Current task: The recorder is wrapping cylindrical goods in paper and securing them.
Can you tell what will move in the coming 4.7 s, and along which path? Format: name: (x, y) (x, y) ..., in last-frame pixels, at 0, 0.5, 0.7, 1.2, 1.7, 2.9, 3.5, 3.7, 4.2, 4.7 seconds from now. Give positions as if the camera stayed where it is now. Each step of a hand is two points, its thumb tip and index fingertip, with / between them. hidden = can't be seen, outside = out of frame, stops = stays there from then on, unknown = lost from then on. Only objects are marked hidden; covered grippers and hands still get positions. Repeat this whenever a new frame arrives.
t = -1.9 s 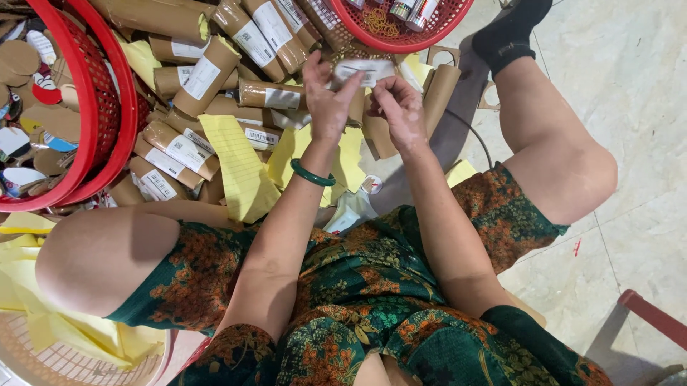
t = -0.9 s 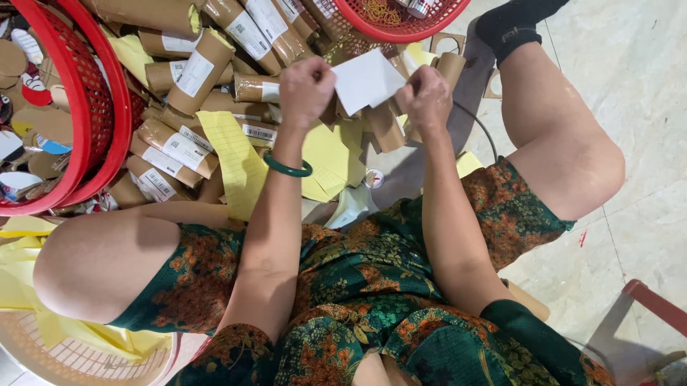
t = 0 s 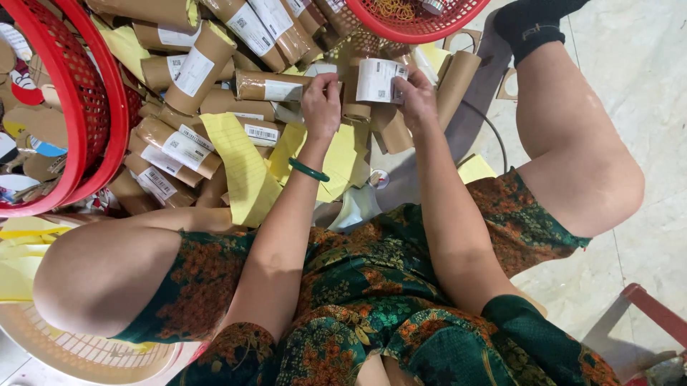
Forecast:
white shipping label: (380, 80) (380, 80) (378, 77) (362, 83) (365, 95) (306, 16) outside stops
brown cardboard tube: (354, 93) (363, 53) (367, 50) (366, 86) (369, 92) (318, 27) (315, 2) stops
brown cardboard tube: (392, 130) (392, 130) (392, 130) (392, 130) (392, 130) (392, 130) (372, 101) (373, 99) (377, 104) (377, 104)
left hand: (331, 80)/(333, 76) (377, 117)/(364, 72) (372, 113)/(352, 70) (358, 111)/(350, 92) (375, 114)/(353, 80) (321, 34)/(315, 37) (346, 95)/(347, 96) (350, 103)/(351, 102) (370, 66)/(369, 58) (380, 50)/(382, 39)
right hand: (396, 77)/(398, 68) (390, 81)/(393, 69) (386, 81)/(391, 69) (371, 67)/(366, 65) (382, 64)/(374, 66) (408, 62)/(403, 57) (375, 129)/(391, 82) (371, 125)/(389, 83) outside (404, 9)/outside

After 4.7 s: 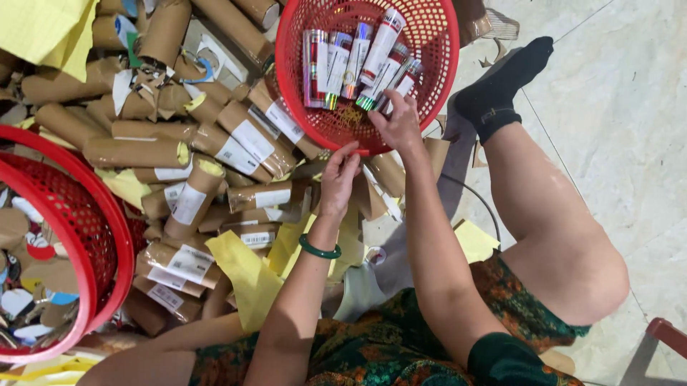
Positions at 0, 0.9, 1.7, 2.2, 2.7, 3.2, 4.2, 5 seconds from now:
shiny red cylindrical product pack: (381, 79) (382, 138) (271, 202) (338, 212) (338, 231) (295, 206) (307, 221) (323, 205)
white shipping label: (382, 78) (371, 142) (269, 200) (338, 216) (346, 201) (354, 162) hidden hidden
yellow paper sheet: (348, 238) (348, 238) (348, 238) (348, 238) (348, 238) (348, 238) (332, 217) (323, 209)
left hand: (356, 157)/(356, 145) (347, 161)/(335, 147) (267, 190)/(269, 188) (343, 208)/(334, 192) (351, 223)/(343, 208) (310, 201)/(298, 193) (322, 217)/(308, 205) (339, 213)/(309, 187)
right hand: (372, 114)/(387, 92) (383, 157)/(385, 154) (365, 211)/(370, 206) (348, 205)/(346, 201) (365, 187)/(367, 188) (378, 175)/(387, 169) (350, 191)/(348, 187) (360, 187)/(327, 196)

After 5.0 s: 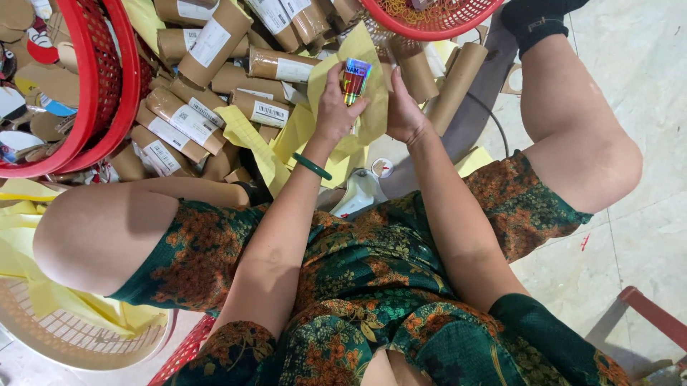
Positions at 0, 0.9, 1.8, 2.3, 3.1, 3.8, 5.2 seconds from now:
shiny red cylindrical product pack: (353, 86) (374, 84) hidden hidden hidden hidden hidden
yellow paper sheet: (360, 75) (338, 68) (358, 65) (361, 63) (376, 49) (393, 87) (367, 68)
left hand: (367, 98)/(343, 63) (374, 92)/(364, 59) (357, 88)/(351, 69) (358, 73)/(356, 63) (394, 82)/(369, 48) (376, 110)/(377, 81) (363, 87)/(337, 65)
right hand: (398, 68)/(357, 81) (391, 76)/(363, 74) (368, 84)/(368, 69) (378, 71)/(367, 55) (408, 58)/(381, 47) (386, 88)/(387, 80) (388, 121)/(405, 83)

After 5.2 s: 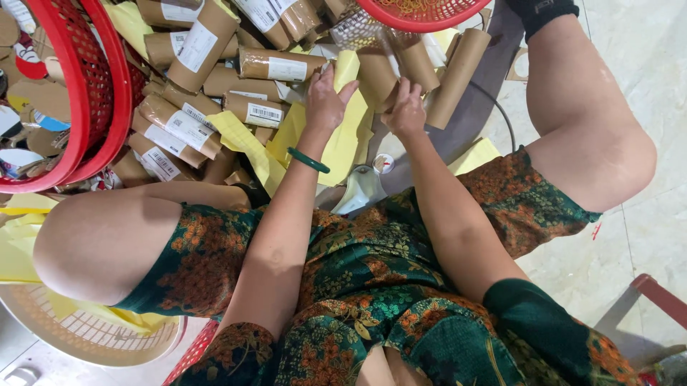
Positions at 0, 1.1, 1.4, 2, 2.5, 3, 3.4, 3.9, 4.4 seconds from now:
brown cardboard tube: (378, 80) (372, 95) (374, 92) (384, 87) (381, 82) (371, 91) (374, 91) (377, 89) (364, 76)
yellow paper sheet: (346, 73) (366, 94) (371, 91) (380, 85) (377, 81) (369, 90) (372, 87) hidden hidden
left hand: (357, 83)/(330, 63) (373, 119)/(351, 77) (358, 112)/(353, 76) (375, 102)/(372, 75) (361, 65)/(361, 61) (366, 93)/(362, 74) (360, 86)/(371, 76) (345, 70)/(336, 44) (333, 70)/(333, 51)
right hand: (385, 116)/(401, 76) (358, 111)/(366, 78) (362, 103)/(365, 78) (370, 104)/(380, 71) (376, 98)/(383, 64) (369, 109)/(368, 73) (373, 94)/(373, 74) (390, 85)/(388, 75) (396, 88)/(397, 79)

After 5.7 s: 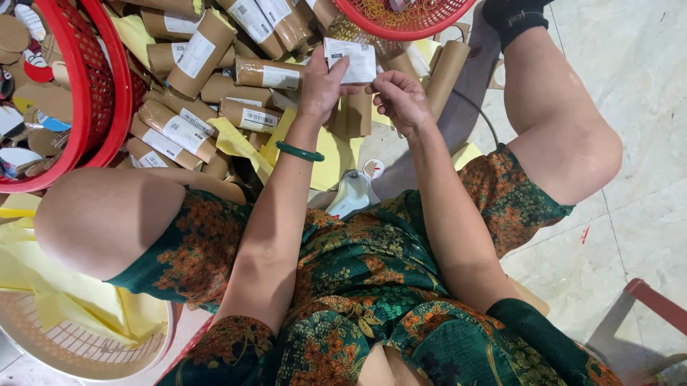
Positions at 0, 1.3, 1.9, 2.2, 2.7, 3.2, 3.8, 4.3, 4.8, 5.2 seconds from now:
brown cardboard tube: (357, 112) (357, 112) (357, 112) (357, 112) (349, 80) (358, 83) (373, 88) (328, 59) outside outside
white shipping label: (350, 61) (372, 76) (329, 74) (375, 94) (373, 96) (370, 97) (374, 96) (326, 64) outside outside
white label backing paper: hidden (386, 67) (454, 58) (430, 61) (430, 61) (430, 61) (430, 61) (430, 61) (430, 61) hidden
left hand: (346, 57)/(344, 51) (348, 69)/(345, 74) (342, 81)/(345, 86) (332, 90)/(336, 94) (366, 116)/(360, 94) (372, 125)/(346, 96) (381, 108)/(374, 111) (342, 90)/(337, 88) (288, 39)/(276, 38) (316, 42)/(286, 29)
right hand: (378, 79)/(377, 80) (388, 85)/(391, 84) (391, 73)/(376, 81) (389, 93)/(395, 84) (392, 96)/(395, 86) (382, 98)/(389, 90) (389, 79)/(386, 83) (391, 82)/(381, 86) (390, 83)/(384, 83) (415, 65)/(408, 70)

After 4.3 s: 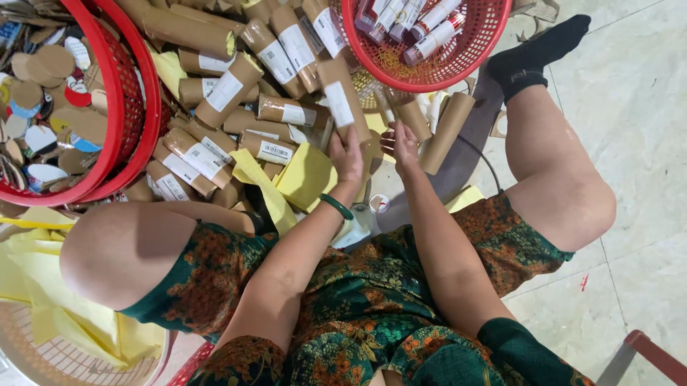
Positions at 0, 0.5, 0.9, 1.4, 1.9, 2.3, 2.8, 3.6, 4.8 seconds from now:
brown cardboard tube: (342, 101) (307, 38) stops
white shipping label: (339, 104) (307, 38) stops
label-wrapped cylindrical product pack: (432, 42) (432, 42) (432, 42) (429, 50) (441, 53) (424, 79) (402, 114) (389, 111) (384, 96)
left hand: (352, 127)/(348, 125) (306, 80)/(294, 78) (332, 85)/(306, 73) (368, 101)/(371, 77) (403, 92)/(400, 53) (414, 97)/(400, 45) (410, 103)/(412, 101) (406, 114)/(395, 102) (388, 121)/(380, 67)
right hand: (397, 121)/(388, 124) (397, 122)/(391, 122) (421, 108)/(413, 112) (409, 63)/(407, 50) (408, 63)/(408, 62) (420, 70)/(423, 58) (439, 91)/(439, 80) (439, 62)/(442, 63) (414, 81)/(418, 86)

